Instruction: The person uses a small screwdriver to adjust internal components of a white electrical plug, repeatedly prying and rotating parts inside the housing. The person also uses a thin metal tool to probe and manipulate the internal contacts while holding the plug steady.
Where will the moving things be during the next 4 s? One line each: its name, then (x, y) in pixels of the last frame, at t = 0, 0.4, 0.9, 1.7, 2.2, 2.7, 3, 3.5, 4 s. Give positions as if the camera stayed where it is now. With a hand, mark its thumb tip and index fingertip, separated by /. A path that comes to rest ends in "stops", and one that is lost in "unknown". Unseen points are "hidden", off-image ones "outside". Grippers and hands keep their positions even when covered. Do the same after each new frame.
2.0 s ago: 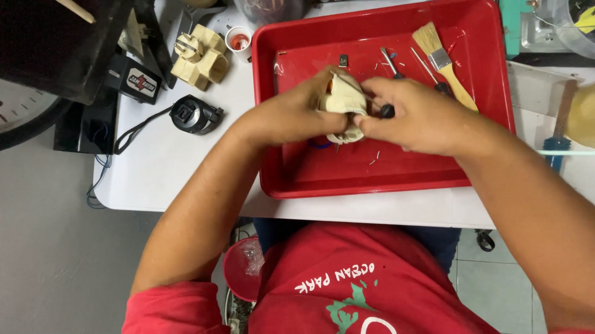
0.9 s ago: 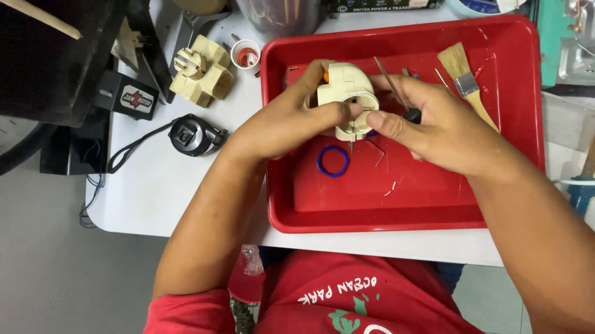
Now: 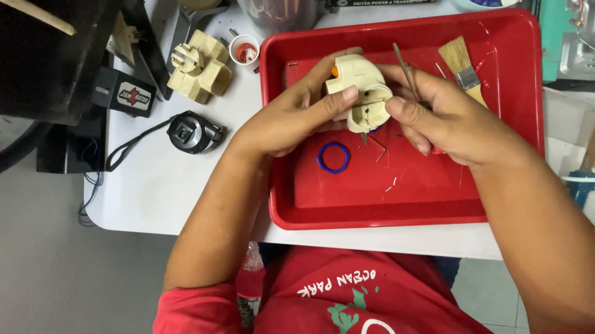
cream multi-socket plug adapter with orange switch: (360, 93) (353, 105) (336, 98) (344, 120) (357, 119) (365, 133) (366, 138) (349, 136) (359, 140)
long flat screwdriver with red and black handle: (423, 106) (419, 120) (396, 119) (390, 138) (408, 137) (407, 148) (403, 149) (398, 159) (403, 168)
left hand: (353, 93)/(361, 51) (350, 91)/(367, 67) (342, 135)/(351, 73) (335, 164)/(337, 69) (353, 151)/(345, 62) (357, 158)/(352, 81) (382, 163)/(361, 97) (352, 157)/(335, 89) (351, 161)/(349, 97)
right hand: (390, 103)/(367, 69) (381, 118)/(359, 75) (351, 133)/(351, 72) (345, 166)/(365, 76) (372, 128)/(369, 86) (386, 136)/(368, 119) (394, 129)/(381, 141) (369, 145)/(357, 122) (375, 152)/(364, 124)

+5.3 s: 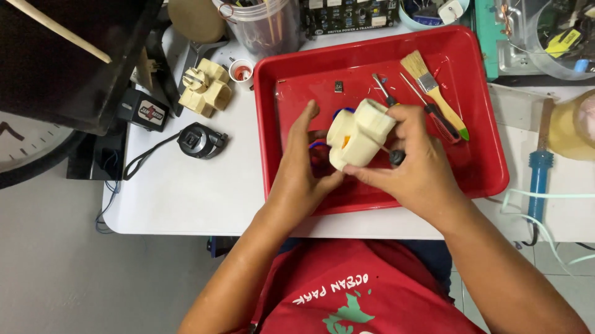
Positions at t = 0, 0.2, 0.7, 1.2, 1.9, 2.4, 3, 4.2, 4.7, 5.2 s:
cream multi-socket plug adapter with orange switch: (359, 135) (358, 125) (339, 125) (343, 149) (351, 156) (354, 159) (354, 161) (360, 159) (358, 153) (356, 154)
long flat screwdriver with red and black handle: (396, 157) (389, 151) (379, 166) (398, 157) (394, 160) (369, 189) (375, 194) (381, 203) (378, 195) (380, 198)
left hand: (346, 169)/(318, 109) (329, 158)/(320, 135) (304, 145)/(313, 130) (333, 129)/(337, 133) (362, 192)/(352, 145) (359, 182)/(341, 160) (354, 183)/(352, 162) (352, 171)/(351, 168) (353, 165)/(355, 162) (351, 169)/(354, 149)
right hand: (350, 174)/(385, 119) (342, 154)/(377, 116) (355, 151)/(359, 138) (362, 151)/(354, 119) (367, 167)/(362, 157) (355, 181)/(374, 177) (365, 176)/(374, 177) (370, 175)/(385, 181) (367, 177)/(374, 176) (371, 175)/(368, 171)

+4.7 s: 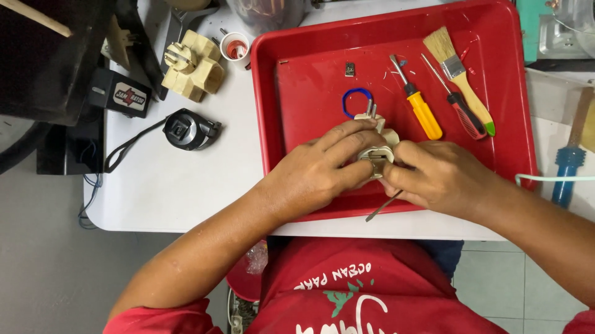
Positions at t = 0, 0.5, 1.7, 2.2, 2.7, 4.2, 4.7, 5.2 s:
cream multi-socket plug adapter with orange switch: (376, 150) (373, 151) (362, 133) (376, 142) (375, 128) (377, 151) (375, 142) (375, 139)
long flat screwdriver with red and black handle: (395, 196) (396, 199) (414, 152) (427, 164) (438, 170) (404, 179) (497, 154) (429, 150)
left hand: (372, 166)/(374, 162) (369, 171)/(373, 147) (368, 158)/(360, 134) (380, 180)/(381, 161) (373, 165)/(364, 107) (381, 178)/(383, 142) (372, 169)/(371, 131) (378, 170)/(376, 132)
right hand: (382, 175)/(392, 175) (386, 172)/(384, 169) (384, 151)/(366, 119) (398, 166)/(388, 144) (402, 163)/(406, 104) (372, 160)/(371, 168) (464, 125)/(446, 118) (404, 136)/(389, 110)

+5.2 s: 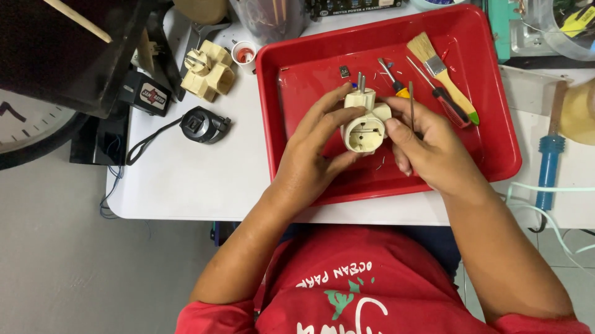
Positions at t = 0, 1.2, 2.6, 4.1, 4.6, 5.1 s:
cream multi-socket plug adapter with orange switch: (364, 123) (342, 130) (347, 139) (352, 140) (352, 144) (351, 139)
long flat screwdriver with red and black handle: (415, 135) (427, 135) (384, 139) (399, 144) (391, 146) (407, 134)
left hand: (366, 148)/(362, 112) (366, 148)/(340, 114) (373, 160)/(347, 119) (375, 171)/(356, 133) (354, 177)/(361, 131) (346, 166)/(362, 119)
right hand: (391, 122)/(378, 102) (426, 138)/(406, 133) (419, 151)/(425, 156) (403, 154)/(392, 144) (414, 162)/(427, 159) (411, 144)/(425, 139)

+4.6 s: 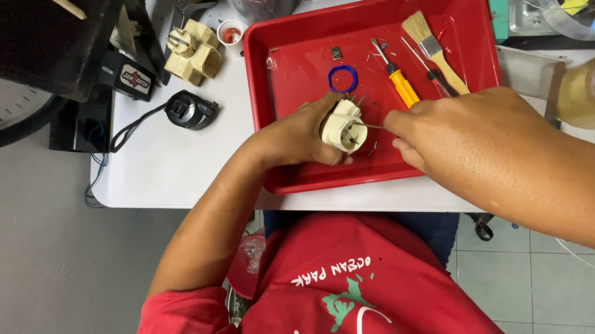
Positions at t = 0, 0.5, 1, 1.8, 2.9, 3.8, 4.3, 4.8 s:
cream multi-socket plug adapter with orange switch: (344, 127) (343, 122) (340, 125) (342, 117) (347, 118) (346, 114) (344, 114) (339, 122)
long flat screwdriver with red and black handle: (383, 128) (399, 115) (387, 130) (380, 126) (391, 121) (382, 126) (387, 106) (498, 115)
left hand: (345, 160)/(353, 113) (337, 150)/(355, 101) (325, 151)/(366, 96) (351, 146)/(351, 92) (351, 144)/(352, 89) (350, 143)/(350, 89) (348, 142)/(349, 87) (340, 154)/(361, 86)
right hand: (406, 144)/(420, 141) (403, 125)/(417, 120) (403, 142)/(412, 138) (411, 160)/(383, 126) (412, 138)/(403, 129) (411, 163)/(388, 130) (446, 125)/(420, 113) (515, 136)/(492, 85)

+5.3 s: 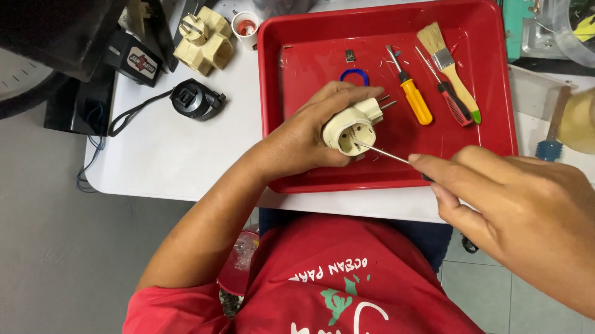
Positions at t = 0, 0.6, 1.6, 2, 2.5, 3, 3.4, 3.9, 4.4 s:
cream multi-socket plug adapter with orange switch: (352, 127) (350, 129) (350, 125) (350, 118) (355, 120) (370, 122) (376, 139) (367, 118) (367, 120)
long flat screwdriver with red and black handle: (424, 173) (398, 159) (383, 142) (382, 141) (384, 142) (398, 148) (406, 161) (394, 135) (413, 120)
left hand: (354, 156)/(382, 93) (350, 159)/(377, 95) (348, 155)/(374, 90) (350, 148)/(369, 84) (353, 149)/(368, 87) (365, 154)/(388, 84) (373, 166)/(398, 106) (363, 146)/(386, 85) (366, 151)/(386, 87)
right hand: (441, 185)/(418, 162) (427, 184)/(404, 156) (406, 176)/(397, 145) (404, 177)/(392, 139) (404, 174)/(399, 147) (421, 189)/(408, 144) (432, 195)/(416, 157) (420, 161)/(413, 144) (426, 131)/(410, 137)

